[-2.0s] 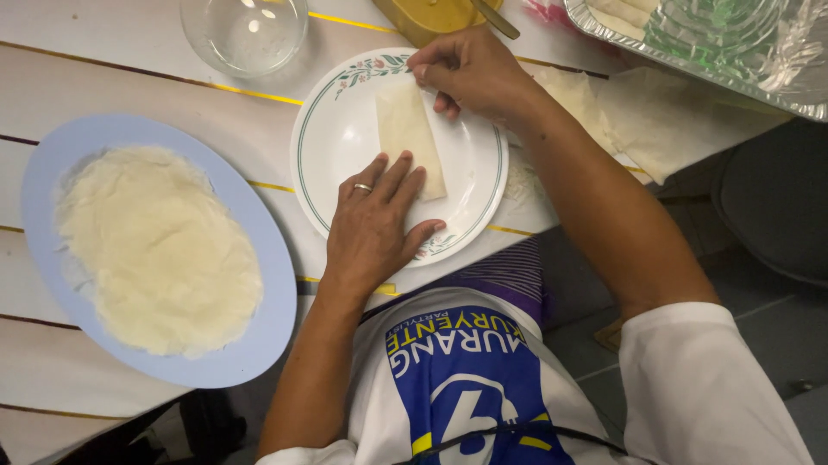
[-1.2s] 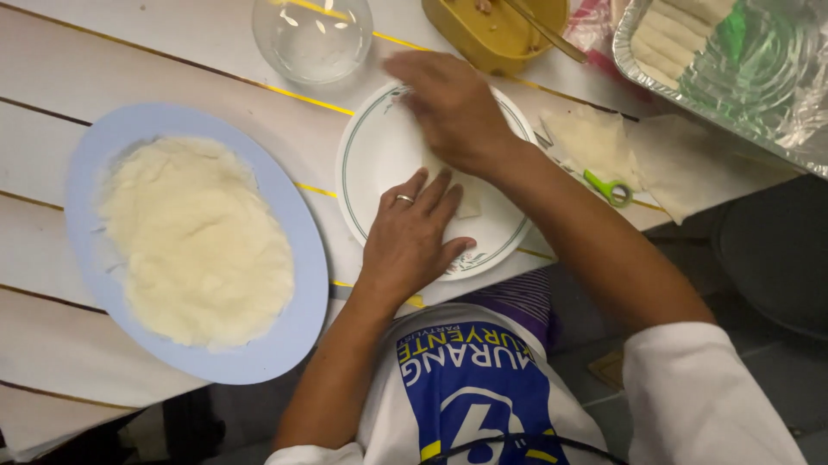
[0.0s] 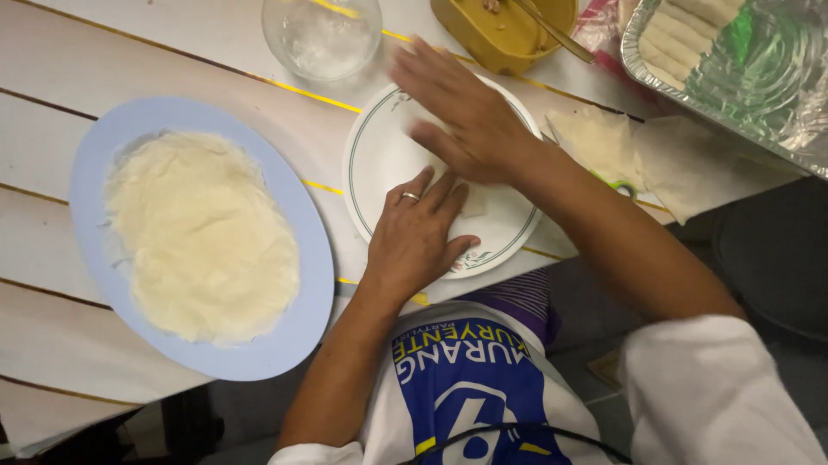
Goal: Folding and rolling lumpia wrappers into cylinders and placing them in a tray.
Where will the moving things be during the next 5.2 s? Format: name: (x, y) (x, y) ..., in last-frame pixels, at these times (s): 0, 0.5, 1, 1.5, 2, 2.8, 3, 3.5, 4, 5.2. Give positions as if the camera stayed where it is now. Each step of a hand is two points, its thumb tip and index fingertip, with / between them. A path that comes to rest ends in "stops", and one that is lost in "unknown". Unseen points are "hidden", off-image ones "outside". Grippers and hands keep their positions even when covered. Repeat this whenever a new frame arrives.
folded lumpia wrapper: (463, 191) (459, 156) stops
right hand: (414, 129)/(393, 70) (452, 176)/(435, 116) (451, 170)/(431, 116) (477, 184)/(474, 116) (467, 170)/(454, 104) (487, 185)/(476, 122) (475, 201)/(462, 136) (485, 174)/(475, 107) (487, 206)/(470, 170) (469, 189)/(470, 169)

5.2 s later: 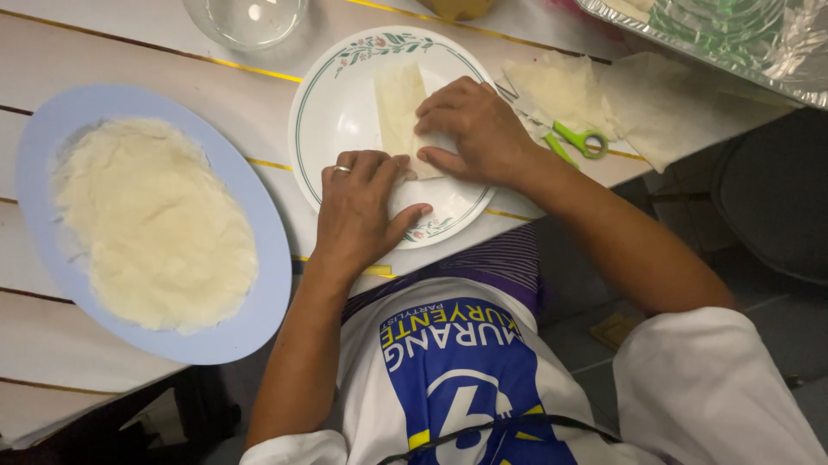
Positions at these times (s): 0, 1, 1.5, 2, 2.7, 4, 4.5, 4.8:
folded lumpia wrapper: (406, 123) (405, 122) (405, 123) (407, 144) (403, 139) (403, 122) stops
left hand: (427, 209)/(405, 162) (423, 219)/(408, 164) (423, 215)/(408, 166) (422, 215)/(407, 166) (419, 213)/(406, 165) (412, 211)/(406, 168) stops
right hand: (421, 152)/(418, 130) (414, 150)/(420, 131) (421, 117)/(415, 111) (302, 87)/(273, 18) (289, 55)/(308, 51) (416, 184)/(424, 168) (398, 188)/(402, 176) (391, 191)/(395, 179)

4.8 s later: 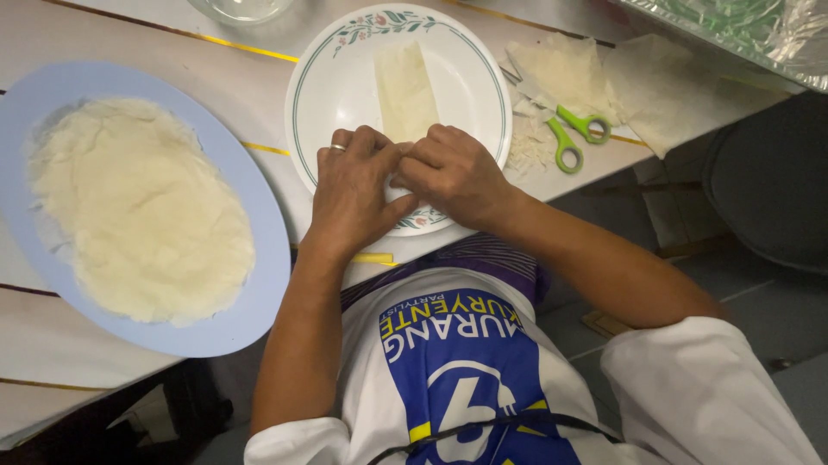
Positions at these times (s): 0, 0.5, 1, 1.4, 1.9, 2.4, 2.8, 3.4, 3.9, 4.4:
left hand: (415, 195)/(408, 153) (412, 195)/(407, 157) (413, 200)/(411, 152) (399, 178)/(406, 156) (403, 164)/(412, 154) (405, 155)/(414, 151) (405, 153)/(407, 152) (396, 154)/(409, 131) (396, 152)/(393, 108) (391, 148)/(389, 128)
right hand: (394, 176)/(398, 163) (390, 172)/(400, 168) (420, 177)/(425, 147) (426, 164)/(423, 150) (426, 160)/(425, 148) (429, 159)/(428, 146) (430, 155)/(432, 143) (431, 151)/(432, 138) (432, 145)/(434, 118) (428, 143)/(443, 121)

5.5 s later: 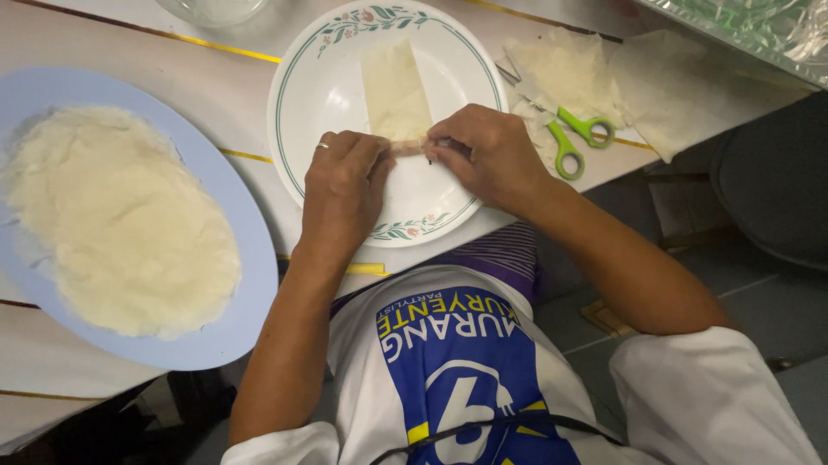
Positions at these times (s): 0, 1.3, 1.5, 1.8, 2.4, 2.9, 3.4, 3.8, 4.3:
left hand: (384, 158)/(386, 149) (383, 156)/(389, 144) (383, 156)/(389, 144) (381, 154)/(386, 145) (380, 149)/(394, 140) (379, 144)/(395, 139) (377, 138)/(393, 134) (368, 143)/(391, 130) (373, 139)/(379, 126)
right hand: (432, 147)/(429, 134) (427, 145)/(424, 137) (429, 147)/(425, 135) (427, 150)/(426, 135) (429, 144)/(428, 136) (423, 140)/(421, 130) (419, 132)/(417, 127) stops

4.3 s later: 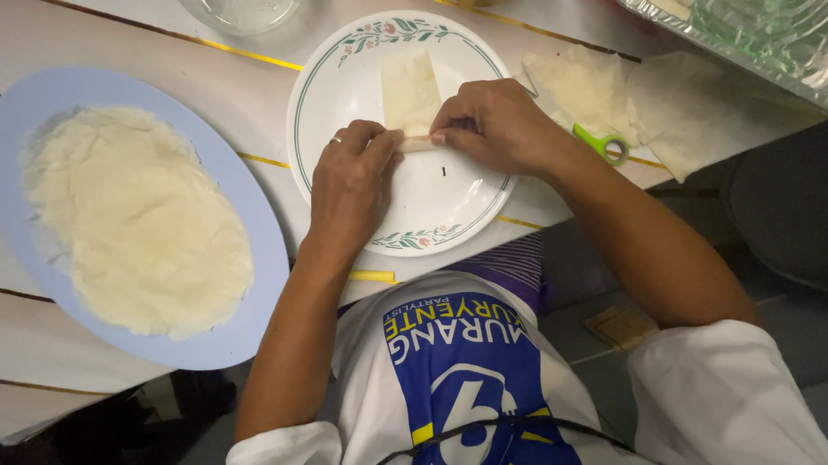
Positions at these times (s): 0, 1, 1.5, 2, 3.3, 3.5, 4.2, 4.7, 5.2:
left hand: (390, 149)/(397, 137) (394, 150)/(402, 135) (399, 149)/(401, 126) (401, 145)/(401, 136) (399, 140)/(397, 130) (398, 143)/(397, 131) (397, 131)/(399, 120) stops
right hand: (437, 138)/(433, 136) (437, 147)/(433, 126) (434, 138)/(431, 131) (442, 139)/(438, 128) (438, 137)/(438, 125) (437, 133)/(436, 123) (436, 129)/(433, 114) (438, 120)/(427, 112) (438, 148)/(436, 88)

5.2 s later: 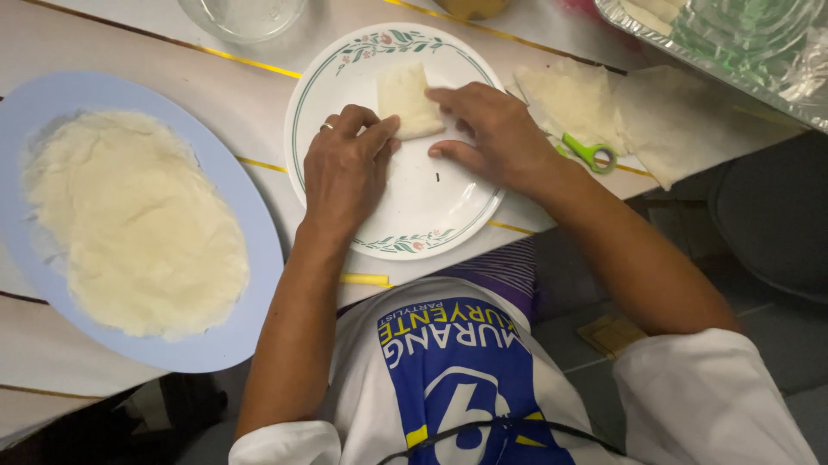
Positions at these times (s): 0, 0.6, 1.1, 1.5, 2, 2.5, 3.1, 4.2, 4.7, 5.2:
left hand: (388, 139)/(395, 122) (390, 137)/(397, 122) (398, 146)/(387, 99) (392, 137)/(396, 123) (396, 132)/(395, 118) (398, 138)/(389, 100) (391, 129)/(395, 116) (393, 128)/(395, 115) (393, 127)/(397, 114) (389, 138)/(397, 125)
right hand: (431, 152)/(430, 95) (432, 133)/(431, 121) (425, 129)/(421, 119) (436, 138)/(430, 97) (429, 133)/(428, 97) (423, 121)/(420, 114) (413, 121)/(414, 105) (411, 145)/(397, 94) (437, 109)/(427, 65) (421, 135)/(418, 121)

